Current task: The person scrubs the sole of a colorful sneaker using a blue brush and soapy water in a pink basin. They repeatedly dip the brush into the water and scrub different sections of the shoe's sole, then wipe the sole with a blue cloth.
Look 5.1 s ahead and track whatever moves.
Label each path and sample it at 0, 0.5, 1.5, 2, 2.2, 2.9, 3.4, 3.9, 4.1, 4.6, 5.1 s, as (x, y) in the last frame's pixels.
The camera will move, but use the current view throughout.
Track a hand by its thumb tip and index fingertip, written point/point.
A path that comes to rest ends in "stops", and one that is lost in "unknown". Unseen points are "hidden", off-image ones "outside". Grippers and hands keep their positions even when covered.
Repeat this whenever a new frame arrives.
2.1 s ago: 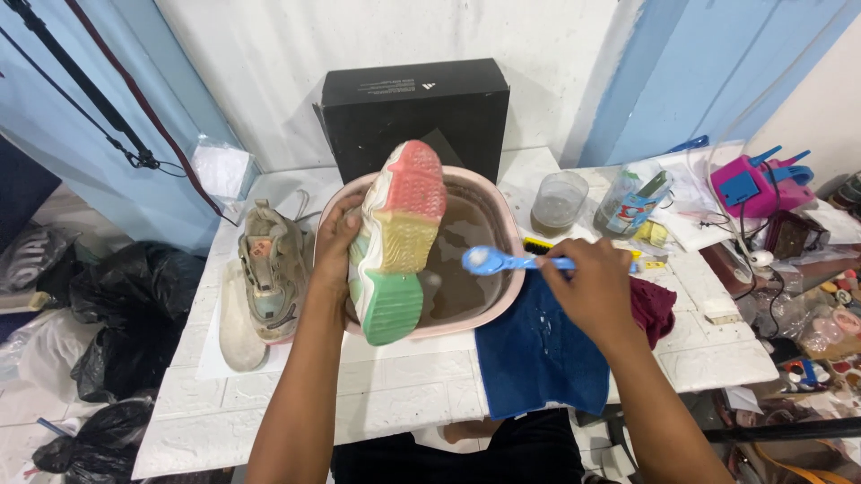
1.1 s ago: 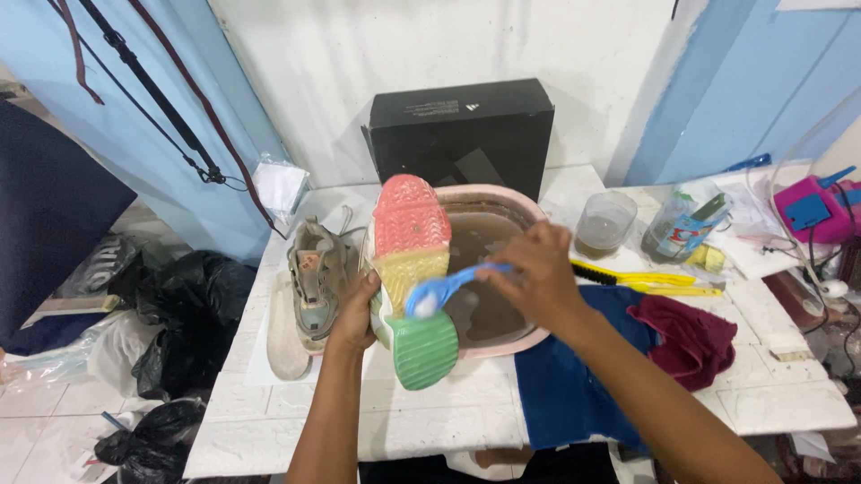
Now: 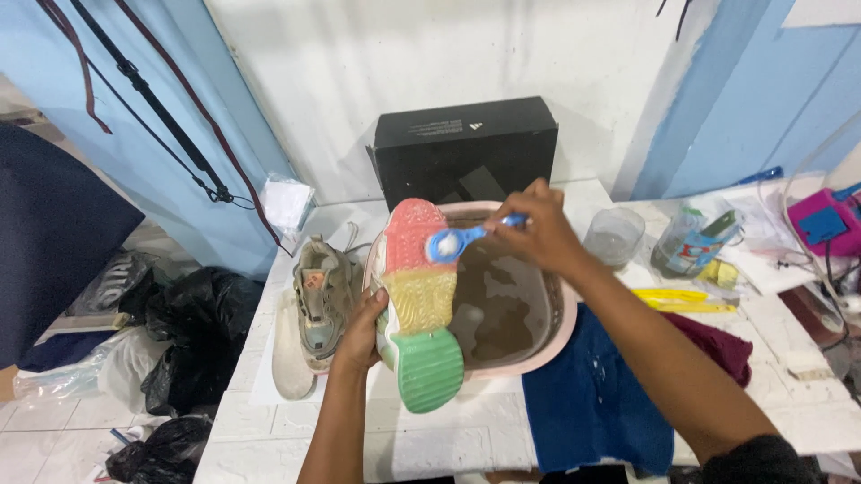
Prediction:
blue scrub brush: (495, 226) (538, 219) (493, 295) (493, 275) (504, 265) (490, 285) (490, 286) (518, 232) (486, 243) (537, 218) (545, 272)
left hand: (385, 284)/(404, 277) (389, 284)/(402, 276) (398, 281)/(410, 282) (404, 282)/(410, 280) (403, 283)/(409, 278) (410, 275)/(411, 272) (406, 285)/(416, 278) (409, 290)/(418, 280) (406, 292)/(417, 279) (408, 287)/(419, 288) (408, 280)/(415, 290)
right hand: (489, 224)/(495, 223) (526, 216)/(538, 217) (480, 297)/(500, 295) (482, 274)/(497, 272) (494, 263)/(508, 261) (477, 285)/(493, 280) (479, 286)/(494, 284) (510, 233)/(521, 230) (481, 238)/(492, 238) (527, 216)/(542, 215) (537, 275)/(546, 270)

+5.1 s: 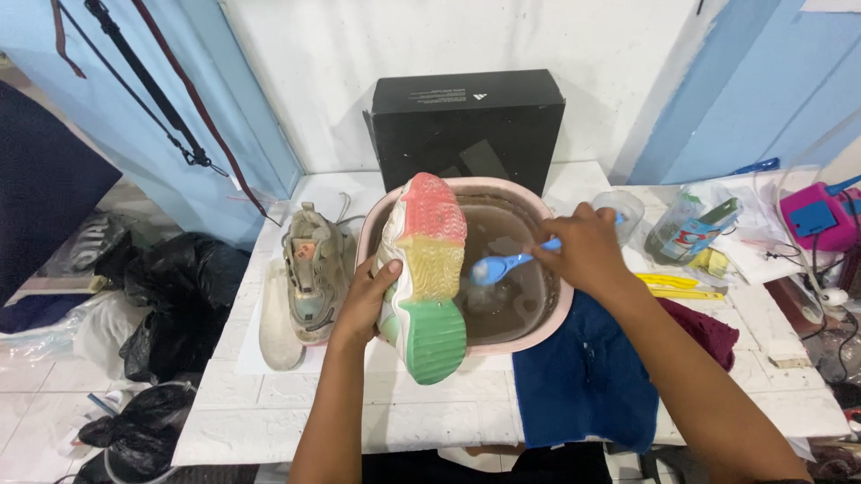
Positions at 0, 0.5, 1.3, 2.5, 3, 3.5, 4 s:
sneaker with pink, yellow and green sole: (428, 274) (424, 271) (416, 271) (418, 276) (413, 280) stops
blue scrub brush: (543, 249) (562, 244) (588, 238) (768, 163) (733, 183) (709, 209) (726, 183)
left hand: (405, 251)/(411, 261) (397, 253)/(407, 251) (392, 259)/(400, 253) (389, 271)/(396, 252) (382, 273)/(392, 255) stops
right hand: (536, 252)/(544, 246) (556, 240)/(569, 240) (580, 234)/(594, 236) (751, 170)/(766, 164) (738, 188)/(754, 187) (732, 185)/(732, 197) (740, 172)/(751, 173)

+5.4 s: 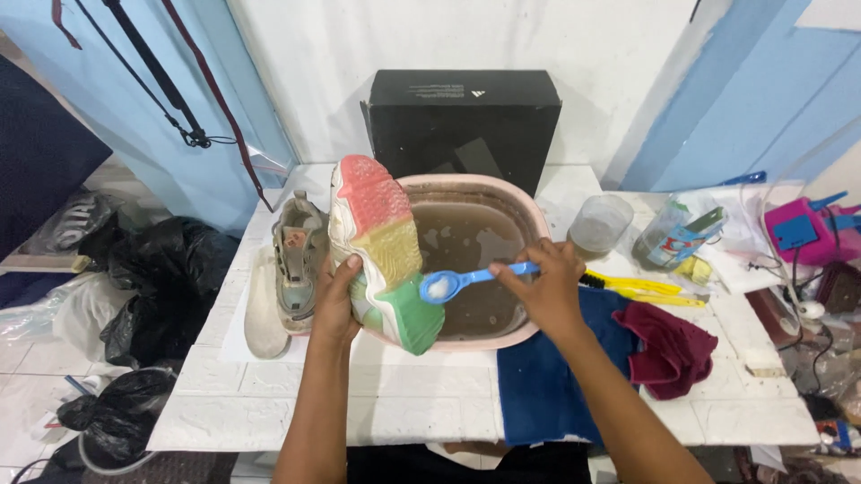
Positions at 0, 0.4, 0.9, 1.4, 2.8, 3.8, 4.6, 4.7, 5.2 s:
blue scrub brush: (500, 272) (482, 285) (481, 293) (502, 282) (474, 261) (477, 266) (486, 278) (471, 300) (480, 296)
left hand: (361, 248)/(358, 231) (366, 249)/(361, 228) (343, 255)/(349, 234) (351, 261)/(351, 237) (383, 272)/(362, 233) stops
right hand: (493, 270)/(517, 273) (473, 283)/(501, 283) (473, 292)/(503, 295) (495, 278)/(520, 281) (462, 265)/(477, 260) (469, 270)/(486, 268) (477, 282)/(494, 277) (454, 306)/(475, 301) (469, 303)/(489, 295)

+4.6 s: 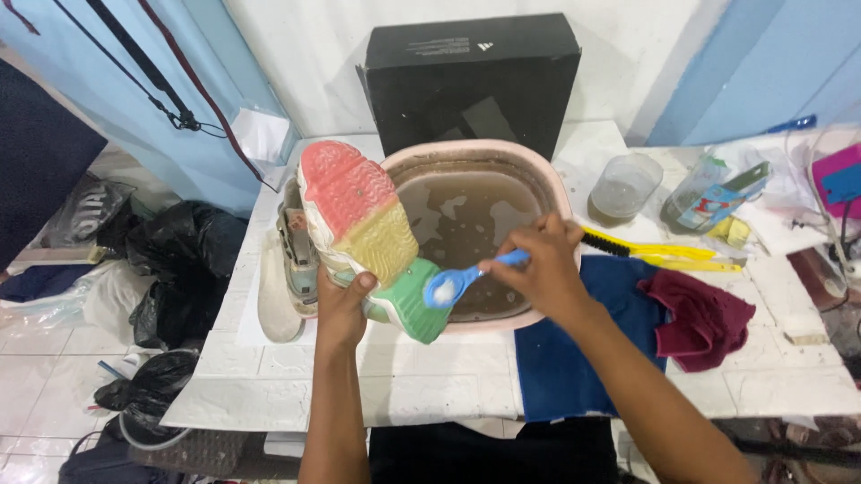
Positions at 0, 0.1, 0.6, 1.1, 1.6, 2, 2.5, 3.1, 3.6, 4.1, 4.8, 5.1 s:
sneaker with pink, yellow and green sole: (373, 242) (372, 243) (374, 244) (374, 243) (370, 244) (370, 240) (369, 243) (373, 243) (377, 247) (382, 244) (409, 234) (442, 249)
blue scrub brush: (495, 263) (479, 288) (489, 283) (498, 267) (501, 263) (493, 276) (482, 255) (507, 244) (482, 233) (490, 232) (526, 238) (548, 220)
left hand: (375, 267)/(353, 224) (375, 267)/(352, 221) (379, 272)/(356, 220) (381, 271)/(356, 217) (377, 271)/(354, 222) (378, 269)/(354, 220) (379, 271)/(356, 220) (380, 271)/(357, 224) (380, 269)/(358, 226) (384, 272)/(367, 235) (389, 227)/(383, 202) (418, 231)/(416, 201)
right hand: (485, 269)/(504, 263) (460, 295)/(483, 289) (477, 290)/(499, 281) (481, 277)/(500, 266) (483, 270)/(503, 259) (469, 293)/(489, 280) (465, 269)/(481, 258) (491, 252)/(512, 243) (465, 242)/(482, 233) (474, 240)/(494, 234) (506, 247)/(529, 239) (519, 225)/(549, 219)

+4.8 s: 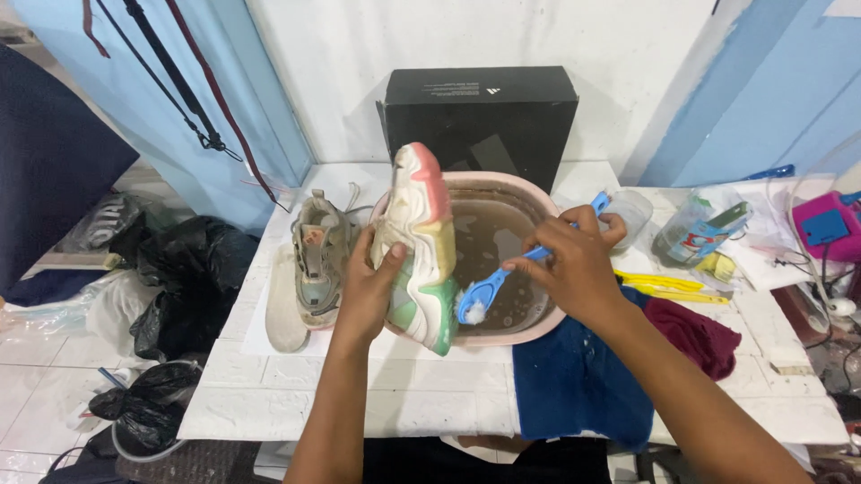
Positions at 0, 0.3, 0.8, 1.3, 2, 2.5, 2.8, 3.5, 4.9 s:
sneaker with pink, yellow and green sole: (418, 250) (448, 266) (453, 277) (443, 295) (449, 304) (443, 299) (445, 303) (439, 300) (400, 290)
blue scrub brush: (527, 257) (548, 239) (546, 249) (554, 260) (558, 250) (567, 257) (558, 264) (529, 267) (492, 220)
left hand: (402, 241)/(395, 221) (427, 247)/(424, 222) (435, 251)/(439, 232) (461, 256)/(439, 229) (473, 257)/(461, 229) (470, 260)/(458, 232) (471, 265)/(461, 237) (455, 263)/(438, 240) (377, 264)/(371, 243)
right hand: (509, 265)/(530, 257) (521, 244)/(549, 239) (516, 254)/(538, 247) (524, 265)/(550, 258) (533, 253)/(556, 247) (542, 257)/(567, 257) (537, 263)/(556, 264) (507, 266)/(529, 265) (477, 220)/(489, 219)

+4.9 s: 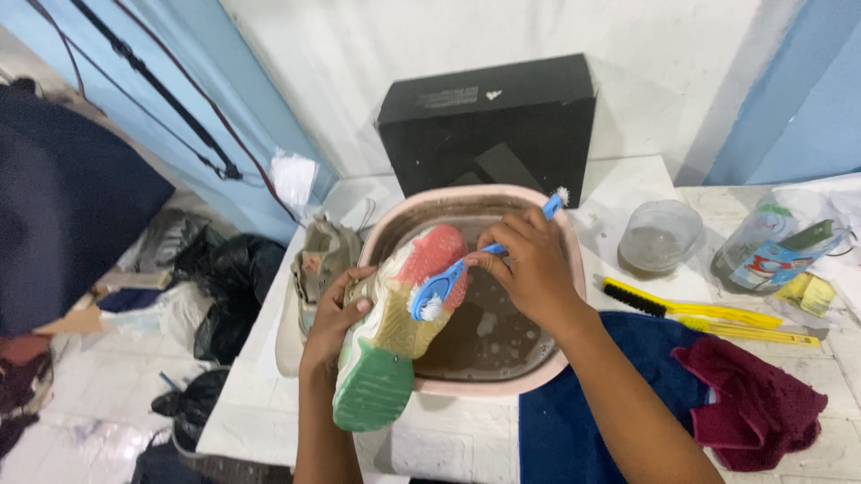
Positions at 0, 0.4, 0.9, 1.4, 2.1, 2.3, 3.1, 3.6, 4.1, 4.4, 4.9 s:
sneaker with pink, yellow and green sole: (397, 323) (403, 314) (398, 310) (404, 315) (393, 302) (397, 299) (409, 292) stops
blue scrub brush: (484, 253) (491, 250) (490, 250) (494, 252) (491, 249) (495, 249) (669, 232) (592, 272) (578, 286) (567, 300) (566, 312)
left hand: (368, 298)/(370, 272) (380, 294)/(383, 256) (386, 287)/(391, 255) (388, 288)/(387, 258) (381, 272)/(377, 247) (376, 272)/(373, 247) stops
right hand: (466, 253)/(482, 251) (472, 257)/(487, 248) (469, 256)/(484, 246) (475, 260)/(491, 253) (469, 253)/(487, 252) (473, 251)/(488, 246) (657, 235)/(657, 229) (594, 273)/(589, 268) (593, 286)/(585, 282) (583, 302)/(578, 293) (580, 316)/(586, 306)

